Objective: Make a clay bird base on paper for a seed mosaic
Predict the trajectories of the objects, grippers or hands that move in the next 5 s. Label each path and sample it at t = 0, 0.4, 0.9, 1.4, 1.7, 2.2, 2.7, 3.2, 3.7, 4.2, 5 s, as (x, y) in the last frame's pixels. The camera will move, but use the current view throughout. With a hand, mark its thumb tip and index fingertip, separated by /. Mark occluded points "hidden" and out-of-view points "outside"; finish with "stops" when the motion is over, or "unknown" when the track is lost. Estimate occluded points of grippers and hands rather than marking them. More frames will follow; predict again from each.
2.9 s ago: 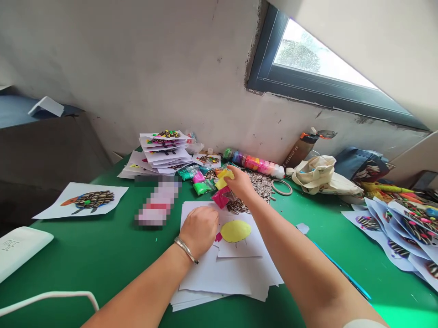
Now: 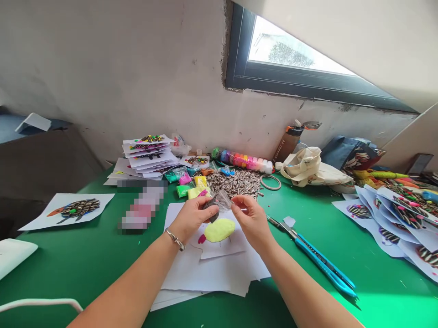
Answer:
small bag of dark clay: (220, 201) (188, 160) (216, 212) (214, 212) (212, 211) (213, 215) (212, 219) (215, 221) (213, 221) (214, 219) (214, 215)
left hand: (224, 209)/(221, 207) (191, 156)/(192, 160) (224, 211)/(222, 210) (223, 214)/(221, 212) (221, 216)/(220, 208) (221, 211)/(222, 210) (220, 209)/(218, 218) (223, 210)/(218, 226) (221, 209)/(219, 223) (224, 216)/(224, 219) (223, 216)/(223, 214)
right hand: (233, 204)/(232, 201) (220, 211)/(216, 209) (232, 209)/(229, 202) (225, 214)/(229, 217) (231, 213)/(231, 216) (224, 219)/(223, 221) (223, 218)/(217, 204) (224, 220)/(220, 214) (222, 222)/(217, 218) (223, 221)/(220, 219) (227, 220)/(223, 220)

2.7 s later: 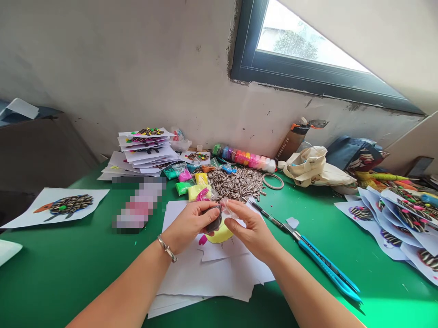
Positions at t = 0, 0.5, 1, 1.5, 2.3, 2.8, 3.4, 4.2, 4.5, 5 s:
left hand: (224, 209)/(222, 218) (228, 210)/(221, 226) (226, 210)/(223, 224) (229, 217)/(227, 220) (227, 216)/(226, 213) (229, 220)/(223, 216) (230, 221)/(223, 215) (228, 220)/(222, 214) stops
right hand: (227, 218)/(221, 204) (228, 220)/(224, 214) (225, 222)/(221, 218) (227, 222)/(223, 219) (231, 221)/(227, 220) (228, 224)/(228, 225) (229, 221)/(228, 224) (231, 222)/(225, 219) (231, 223)/(230, 224) (231, 224)/(232, 224)

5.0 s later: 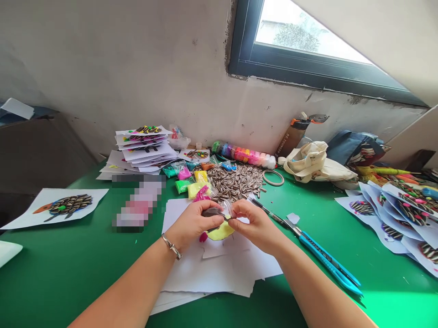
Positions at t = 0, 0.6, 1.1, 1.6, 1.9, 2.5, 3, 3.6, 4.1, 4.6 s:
small bag of dark clay: (216, 212) (216, 214) (215, 215) (216, 216) (214, 213) (216, 215) (216, 209) (218, 210) (218, 212) (209, 200)
left hand: (226, 219)/(223, 213) (228, 221)/(225, 215) (227, 216)/(224, 213) (230, 216)/(226, 216) (224, 210)/(221, 210) (227, 214)/(223, 211) (228, 210)/(224, 208) (229, 213)/(224, 210) (229, 217)/(225, 212) (212, 191)/(214, 196)
right hand: (231, 221)/(232, 221) (232, 225)/(232, 224) (231, 223)/(227, 215) (230, 223)/(235, 228) (231, 225)/(225, 221) (230, 223)/(230, 223) (233, 217)/(230, 216) (231, 217)/(236, 217) (234, 220)/(239, 220) (241, 207)/(234, 205)

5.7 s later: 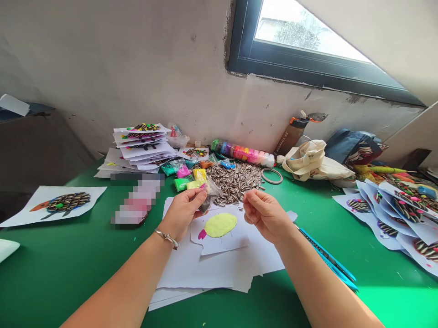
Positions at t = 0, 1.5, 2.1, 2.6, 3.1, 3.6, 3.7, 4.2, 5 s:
tiny dark clay bead: hidden hidden (226, 216) (223, 214) (222, 218) (203, 232) (201, 235) hidden hidden
right hand: (248, 191)/(248, 204) (244, 199)/(247, 206) (225, 219)/(227, 220) (227, 217)/(223, 218) (225, 219)/(221, 220) (208, 230)/(204, 238) (207, 231)/(202, 238) (203, 232)/(201, 237) (208, 237)/(200, 239)

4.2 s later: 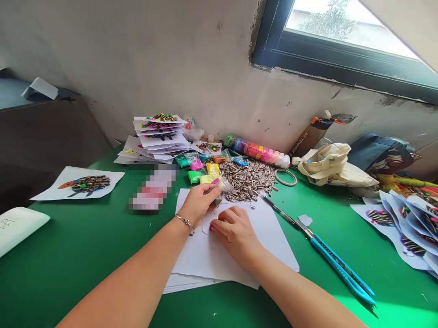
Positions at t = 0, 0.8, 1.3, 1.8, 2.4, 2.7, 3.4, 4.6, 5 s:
small bag of dark clay: (218, 193) (218, 195) (218, 195) (221, 196) (238, 193) (244, 186) (242, 190) (244, 190) (240, 188)
left hand: (226, 186)/(223, 192) (227, 188)/(223, 191) (227, 188)/(223, 192) (229, 188)/(226, 193) (232, 191)/(227, 186) (225, 194)/(225, 193) (218, 187)/(220, 185) (200, 181)/(205, 176) (217, 186)/(223, 184)
right hand: (215, 224)/(212, 229) (220, 230)/(212, 231) (221, 230)/(211, 230) (250, 199)/(244, 195) (252, 193)/(250, 198) (253, 192)/(250, 189) (255, 207)/(250, 206) (254, 208)/(248, 214) (254, 189)/(251, 197)

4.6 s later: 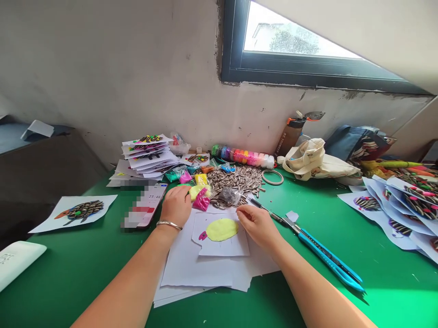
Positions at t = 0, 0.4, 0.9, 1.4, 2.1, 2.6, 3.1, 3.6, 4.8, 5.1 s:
small bag of orange-brown clay: (207, 169) (207, 169) (207, 169) (206, 170) (219, 202) (219, 209) (217, 205) (219, 209) (217, 215) (218, 220)
left hand: (188, 193)/(194, 188) (202, 197)/(209, 194) (192, 192)/(198, 191) (191, 193)/(198, 191) (219, 205)/(216, 202) (228, 217)/(221, 211) (223, 210)/(216, 209) (226, 217)/(222, 214) (222, 220)/(218, 224) (228, 223)/(219, 232)
right hand: (240, 213)/(235, 219) (239, 194)/(238, 202) (235, 180)/(236, 183) (209, 159)/(213, 156) (231, 199)/(231, 196) (232, 209)/(232, 214) (233, 212)/(231, 211) (230, 212)/(229, 206) (224, 223)/(223, 228) (220, 227)/(227, 235)

